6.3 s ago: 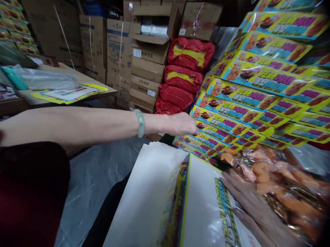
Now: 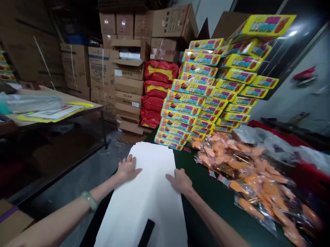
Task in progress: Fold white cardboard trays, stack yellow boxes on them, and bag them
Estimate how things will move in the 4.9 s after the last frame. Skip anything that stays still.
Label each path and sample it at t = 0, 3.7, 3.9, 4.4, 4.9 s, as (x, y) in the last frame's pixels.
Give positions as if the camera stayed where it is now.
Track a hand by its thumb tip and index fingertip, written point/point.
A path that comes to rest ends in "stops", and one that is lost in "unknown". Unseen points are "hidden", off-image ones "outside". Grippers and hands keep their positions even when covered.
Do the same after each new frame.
stack of flat white cardboard sheets: (147, 196) (323, 196) (264, 156) stops
white cardboard tray with yellow edges: hidden hidden (213, 191) (156, 208) (153, 206)
left hand: (139, 167)/(135, 161) (185, 171)/(185, 167) (177, 161)/(185, 165) (143, 168)/(141, 162) (149, 168)/(148, 162)
right hand: (169, 174)/(173, 173) outside (252, 189)/(247, 188) (184, 187)/(185, 174) (168, 179)/(173, 169)

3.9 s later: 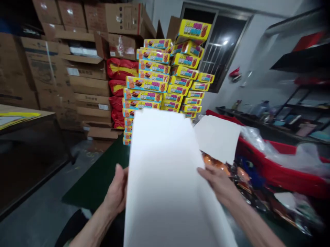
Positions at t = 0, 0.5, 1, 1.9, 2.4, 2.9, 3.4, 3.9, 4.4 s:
white cardboard tray with yellow edges: (168, 182) (124, 217) (121, 216) (125, 208) (122, 207) (122, 211) (131, 191) (127, 196) (131, 194)
left hand: (126, 163)/(144, 164) (107, 178)/(105, 172) (115, 175)/(115, 170) (126, 165)/(122, 155) (122, 190)/(119, 174) (114, 196)/(111, 179) (114, 152)/(115, 148) (116, 153)/(118, 158) (122, 154)/(121, 150)
right hand: (198, 169)/(197, 169) (152, 185)/(153, 171) (136, 181)/(142, 169) (137, 175)/(143, 164) (130, 222)/(140, 196) (150, 198)/(153, 183) (149, 153)/(148, 151) (146, 157)/(149, 159) (149, 156)/(151, 155)

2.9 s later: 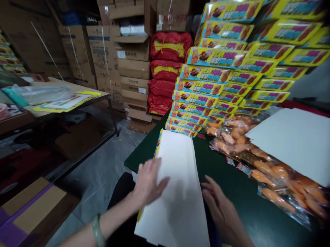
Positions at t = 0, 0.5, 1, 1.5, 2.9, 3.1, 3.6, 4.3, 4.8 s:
white cardboard tray with yellow edges: (174, 189) (175, 172) (174, 176) (175, 175) (177, 183) (176, 184) (171, 183) (171, 178) (175, 173)
left hand: (167, 174)/(162, 157) (159, 133)/(160, 129) (164, 135)/(164, 140) (167, 137)/(165, 132) (167, 141)/(169, 143) (168, 141)/(169, 143) (174, 139)/(173, 141) (137, 173)/(148, 170) (153, 178)/(148, 183)
right hand: (202, 187)/(202, 173) (195, 142)/(192, 139) (195, 145)/(196, 147) (196, 145)/(197, 144) (192, 148)/(188, 147) (190, 147)/(185, 146) (185, 143)/(181, 142) (209, 211)/(196, 198) (199, 196)/(197, 195)

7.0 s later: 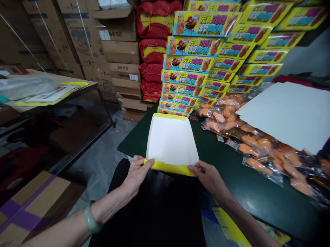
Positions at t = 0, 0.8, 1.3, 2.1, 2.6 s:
left hand: (155, 158)/(153, 169) (154, 165)/(152, 159) (157, 171)/(154, 174) (147, 172)/(151, 172) (155, 171)/(154, 170)
right hand: (189, 165)/(194, 173) (186, 176)/(188, 183) (184, 175)/(185, 178) (185, 174)/(183, 177) (184, 174)/(181, 174)

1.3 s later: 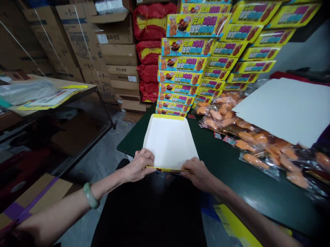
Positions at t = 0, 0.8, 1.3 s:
left hand: (155, 169)/(152, 172) (145, 170)/(150, 170) (154, 169)/(152, 168)

